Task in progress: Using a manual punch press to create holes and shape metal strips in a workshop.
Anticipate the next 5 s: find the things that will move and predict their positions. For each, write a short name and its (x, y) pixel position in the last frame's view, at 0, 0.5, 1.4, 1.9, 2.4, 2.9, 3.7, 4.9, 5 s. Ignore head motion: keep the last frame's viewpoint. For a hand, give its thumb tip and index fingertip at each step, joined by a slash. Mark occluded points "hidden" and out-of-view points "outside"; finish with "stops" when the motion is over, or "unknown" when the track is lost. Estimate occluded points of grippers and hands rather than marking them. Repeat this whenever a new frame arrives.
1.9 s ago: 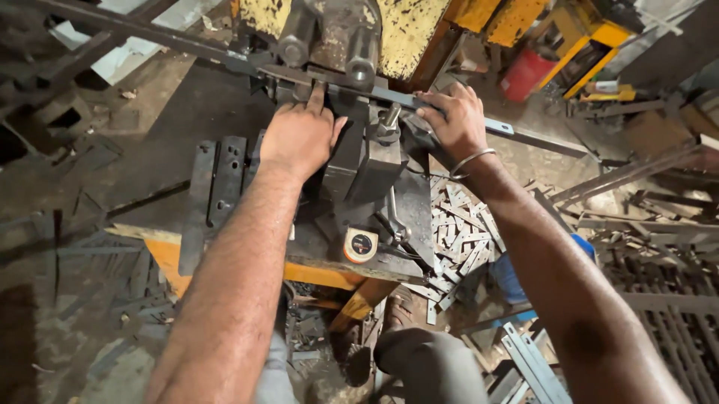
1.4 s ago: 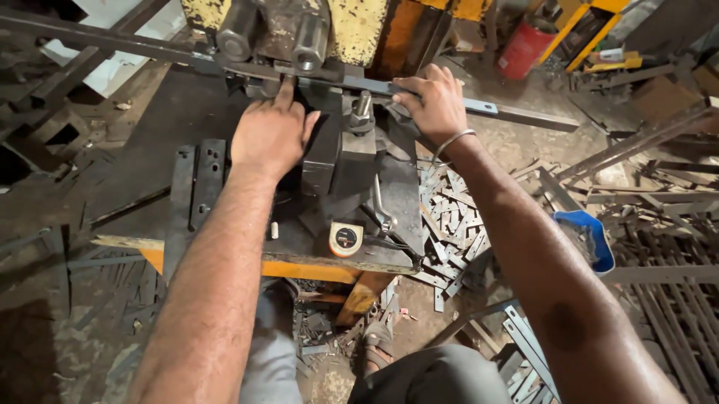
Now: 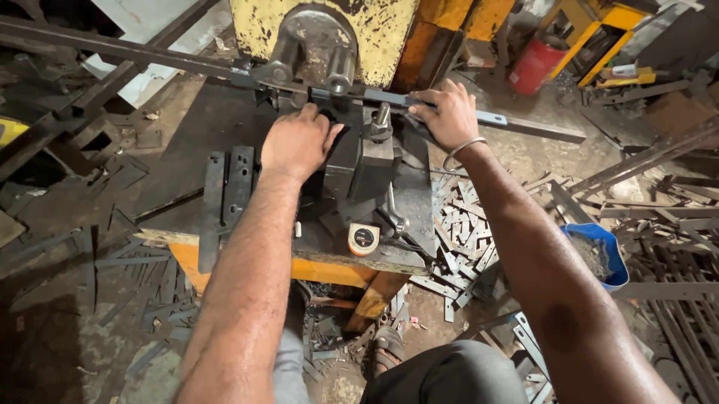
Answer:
gray metal strip with end holes: (409, 104) (422, 101) (578, 384) outside outside hidden hidden hidden hidden
shorter gray metal strip with end holes: hidden hidden (534, 364) (534, 364) (534, 364) (534, 364) (549, 374) (498, 300) (504, 304)
left hand: (341, 126)/(318, 131) (340, 126)/(318, 132) (460, 300)/(459, 278) (548, 335)/(545, 340) unknown
right hand: (410, 110)/(415, 95) (425, 112)/(425, 93) outside outside outside outside (534, 388)/(558, 371) (549, 333)/(542, 336) (556, 343)/(547, 341)

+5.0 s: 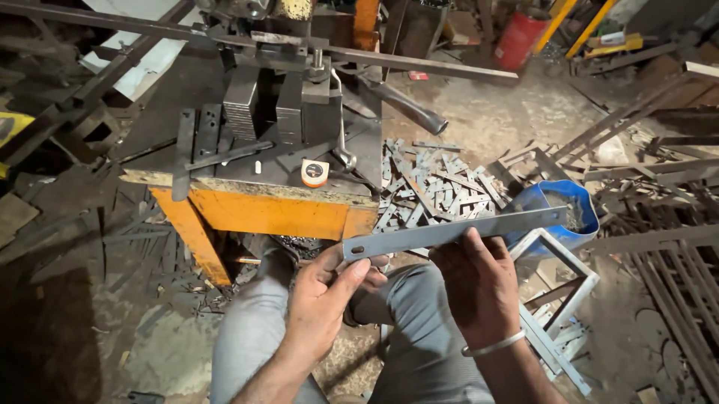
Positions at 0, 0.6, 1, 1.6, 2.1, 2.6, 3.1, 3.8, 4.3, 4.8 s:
shorter gray metal strip with end holes: (455, 231) (455, 239) (449, 238) (447, 241) (448, 241) (441, 240) (426, 241) (382, 136) (378, 65) (350, 49)
left hand: (362, 265)/(375, 254) (360, 265)/(370, 251) (360, 260)/(367, 252) (356, 260)/(363, 255) (355, 260)/(362, 251) (358, 257)/(366, 252) (362, 255)/(375, 243) (344, 115)/(358, 125) (294, 75)/(289, 62) (297, 76)/(290, 64)
right hand: (476, 234)/(469, 234) (474, 244)/(465, 240) (463, 244)/(454, 243) (461, 247)/(451, 246) (461, 247)/(452, 247) (458, 249)/(445, 251) (449, 248)/(438, 248) (404, 152)/(408, 129) (399, 64)/(402, 51) (364, 44)/(370, 31)

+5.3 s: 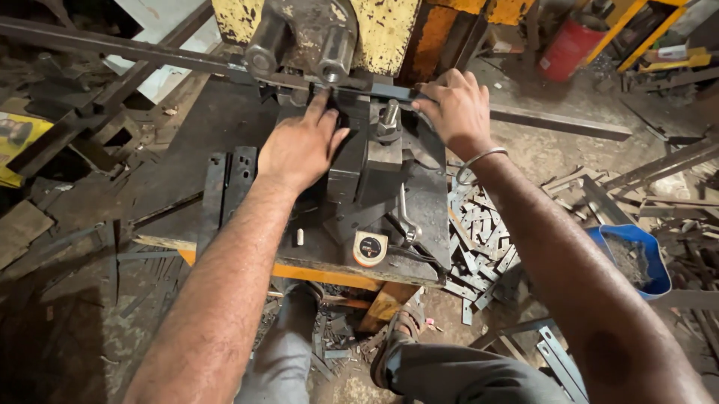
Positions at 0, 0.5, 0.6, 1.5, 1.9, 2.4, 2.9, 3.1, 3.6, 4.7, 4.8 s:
shorter gray metal strip with end holes: (404, 94) (402, 94) (401, 96) (404, 99) (407, 101) (399, 96) (403, 92) (419, 99) (519, 195) outside outside
left hand: (346, 133)/(328, 117) (349, 132)/(323, 127) (350, 132)/(324, 129) (352, 138)/(331, 138) (352, 139)/(330, 141) (352, 139)/(328, 139) (353, 138)/(329, 140) (354, 138)/(329, 139) (346, 135)/(324, 134) (454, 361)/(469, 348) (454, 365)/(468, 349)
right hand: (413, 107)/(424, 92) (411, 105)/(419, 87) (412, 105)/(415, 88) (413, 108)/(420, 98) (413, 109)/(421, 99) (410, 107)/(419, 97) (414, 106)/(421, 94) (423, 108)/(426, 91) (546, 221)/(555, 202) outside outside

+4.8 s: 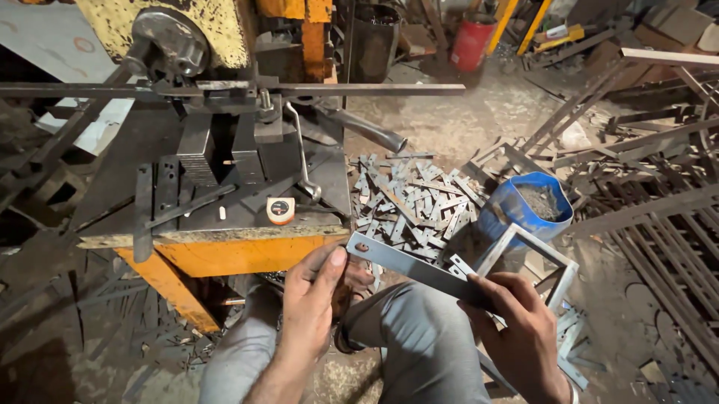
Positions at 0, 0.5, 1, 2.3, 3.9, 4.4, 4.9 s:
shorter gray metal strip with end holes: (436, 277) (446, 292) (477, 311) (489, 316) outside hidden hidden
left hand: (337, 255)/(355, 249) (349, 262)/(365, 261) (398, 261)/(409, 271) (411, 265)/(425, 272) unknown
right hand: (466, 302)/(476, 278) (475, 321)/(485, 294) (503, 348)/(511, 318) (509, 352)/(522, 325) outside outside outside

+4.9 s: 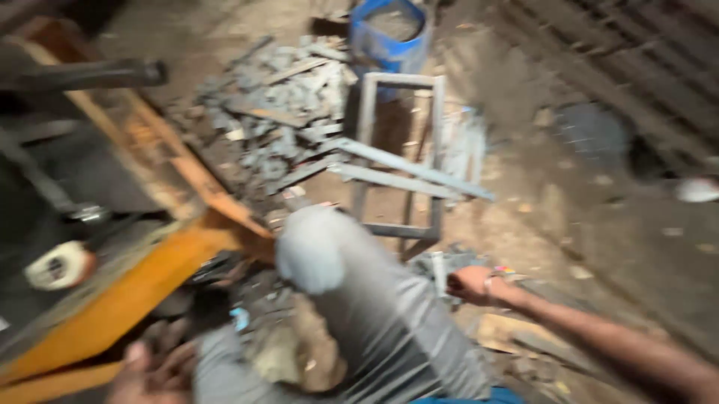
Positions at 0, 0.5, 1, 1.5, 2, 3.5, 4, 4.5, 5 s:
long gray metal strip with end holes: (416, 169) (416, 169) (416, 169) (391, 172) (407, 164) (125, 292) (128, 325) (98, 132) outside
left hand: (135, 381)/(159, 361) (109, 393)/(136, 367) (131, 364)/(154, 344) (120, 402)/(148, 375) outside/(152, 377) outside/(155, 372) outside outside outside
right hand: (450, 292)/(455, 288) (416, 267)/(423, 262) (438, 280)/(441, 277) (407, 203)/(404, 182) (412, 177)/(416, 162) (113, 275)/(116, 269) (174, 278)/(181, 259) (123, 144)/(105, 131) outside

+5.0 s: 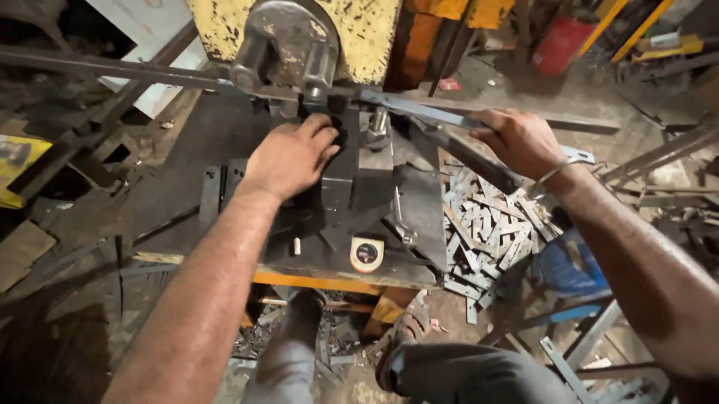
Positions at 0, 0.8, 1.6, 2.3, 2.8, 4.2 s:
long gray metal strip with end holes: (476, 126) (428, 107) (426, 105) (424, 104) (420, 104) (529, 231)
left hand: (335, 150)/(331, 135) (334, 146)/(324, 132) (335, 143)/(321, 132) (331, 141)/(312, 142) (333, 147)/(312, 146) (329, 140)/(319, 131)
right hand: (473, 132)/(472, 117) (429, 111)/(430, 95) (429, 111)/(426, 98) (419, 112)/(426, 93) (415, 108)/(419, 93) (537, 234)/(548, 219)

